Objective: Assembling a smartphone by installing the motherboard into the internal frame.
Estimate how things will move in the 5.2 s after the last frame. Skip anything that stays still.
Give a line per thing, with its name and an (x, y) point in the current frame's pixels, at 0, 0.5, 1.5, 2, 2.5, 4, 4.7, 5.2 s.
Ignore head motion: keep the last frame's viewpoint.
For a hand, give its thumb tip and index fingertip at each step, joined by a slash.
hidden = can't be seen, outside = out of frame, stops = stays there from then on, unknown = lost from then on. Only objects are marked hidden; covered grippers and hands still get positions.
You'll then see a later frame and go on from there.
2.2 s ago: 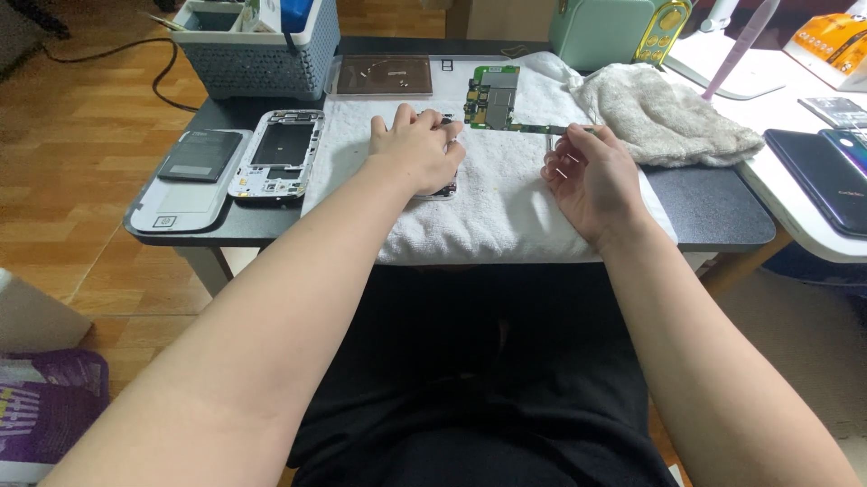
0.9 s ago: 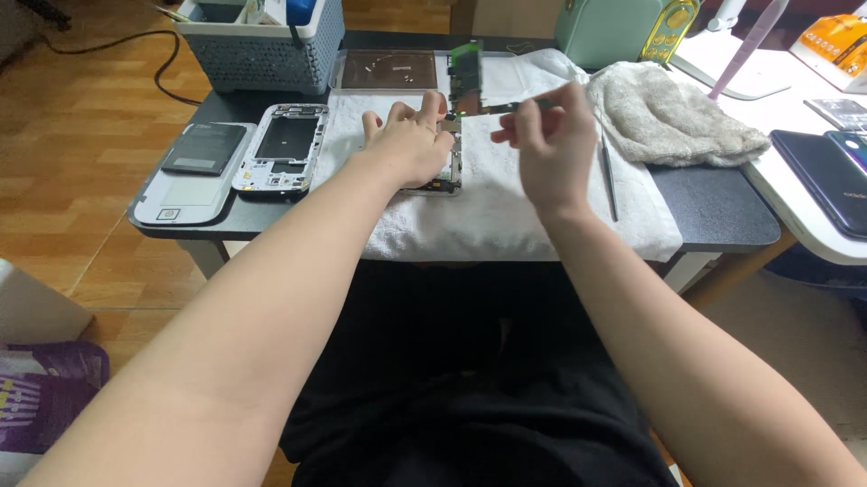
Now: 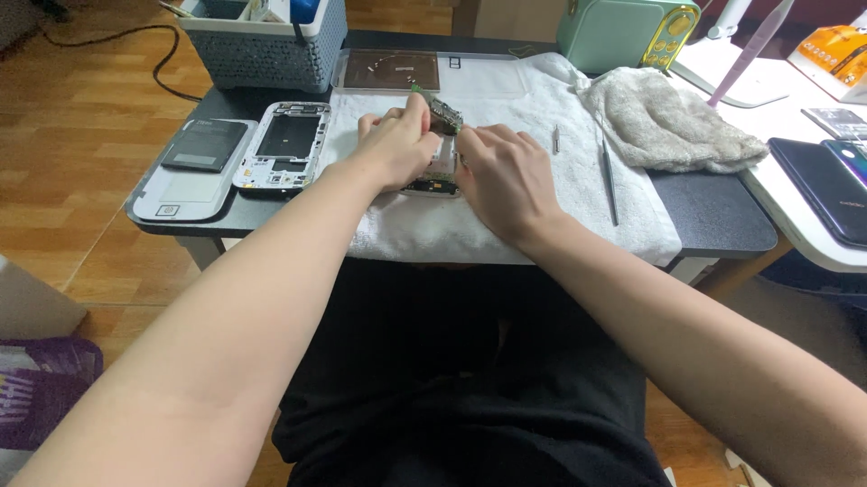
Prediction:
left hand: (427, 138)/(428, 131) (381, 133)/(394, 108) (383, 134)/(410, 121) (391, 135)/(419, 124) (403, 131)/(423, 122) (423, 125)/(434, 123) (437, 141)/(450, 120) (457, 163)/(444, 117)
right hand: (467, 161)/(468, 162) (465, 166)/(472, 160) (498, 155)/(486, 136) (462, 169)/(461, 151) (471, 169)/(466, 155) (474, 168)/(473, 160) (474, 166)/(470, 156) (484, 163)/(470, 149)

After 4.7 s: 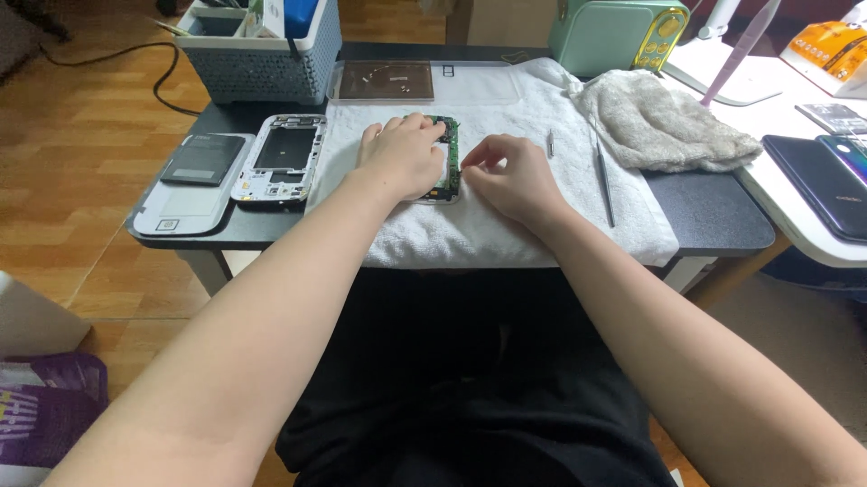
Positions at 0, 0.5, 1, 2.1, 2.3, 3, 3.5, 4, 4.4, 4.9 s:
left hand: (431, 148)/(444, 127) (451, 170)/(437, 125) (463, 186)/(437, 124) stops
right hand: (467, 172)/(464, 163) (478, 169)/(463, 155) (486, 170)/(462, 163) (491, 171)/(454, 163) (501, 165)/(470, 160) (484, 176)/(452, 179) (470, 181)/(457, 187) (475, 180)/(459, 189) (482, 177)/(462, 178) (483, 178)/(464, 178)

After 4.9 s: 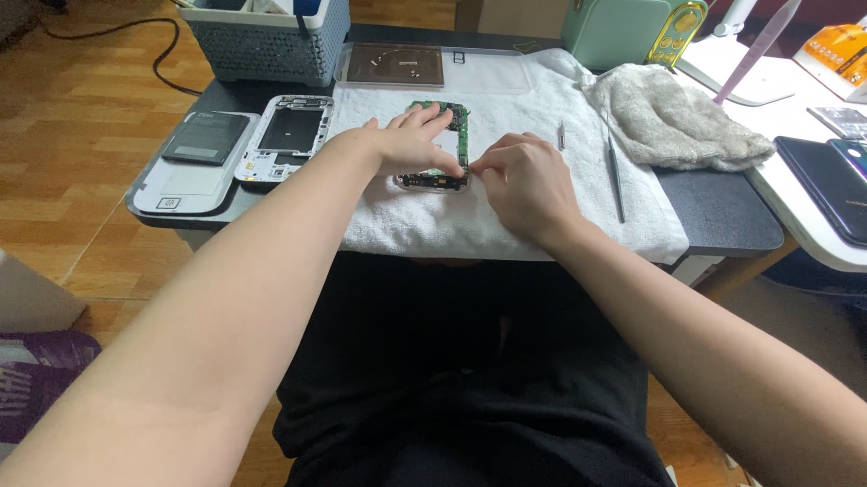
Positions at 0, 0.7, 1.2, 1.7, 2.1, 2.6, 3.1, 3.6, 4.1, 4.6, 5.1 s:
right hand: (493, 168)/(474, 168) (500, 166)/(477, 163) (500, 166)/(478, 161) (498, 166)/(478, 157) (494, 170)/(471, 160) (490, 171)/(471, 167) (478, 158)/(475, 160) (472, 161)/(468, 173) stops

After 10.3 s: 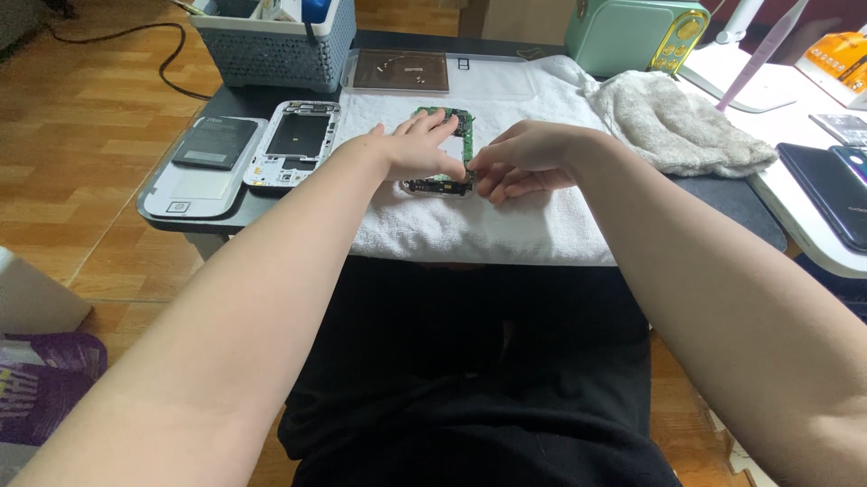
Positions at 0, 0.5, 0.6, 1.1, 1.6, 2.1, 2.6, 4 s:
left hand: (486, 178)/(452, 117) (485, 178)/(453, 116) (485, 178)/(453, 117) (483, 177)/(455, 118) (476, 163)/(453, 118) (485, 160)/(454, 117) stops

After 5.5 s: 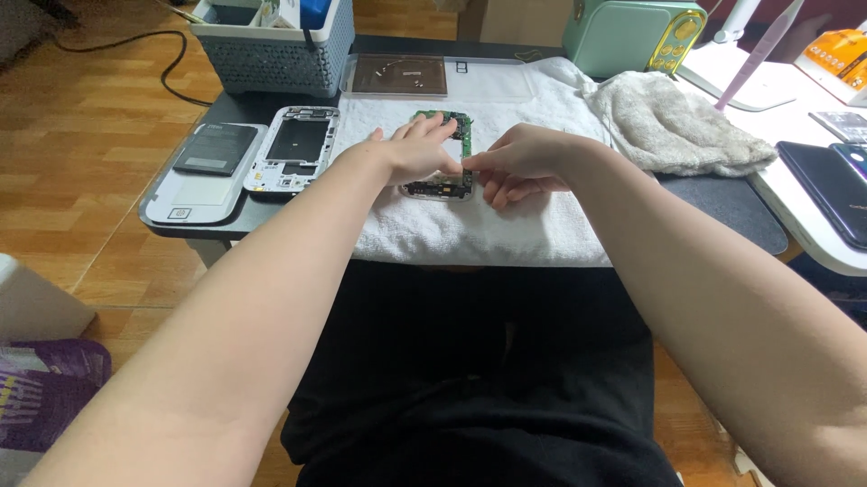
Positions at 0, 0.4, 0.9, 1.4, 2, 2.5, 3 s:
left hand: (460, 170)/(454, 118) (441, 146)/(451, 116) (445, 147)/(453, 125) (438, 146)/(451, 123) (449, 138)/(453, 120) (428, 148)/(415, 108) (428, 150)/(413, 124)

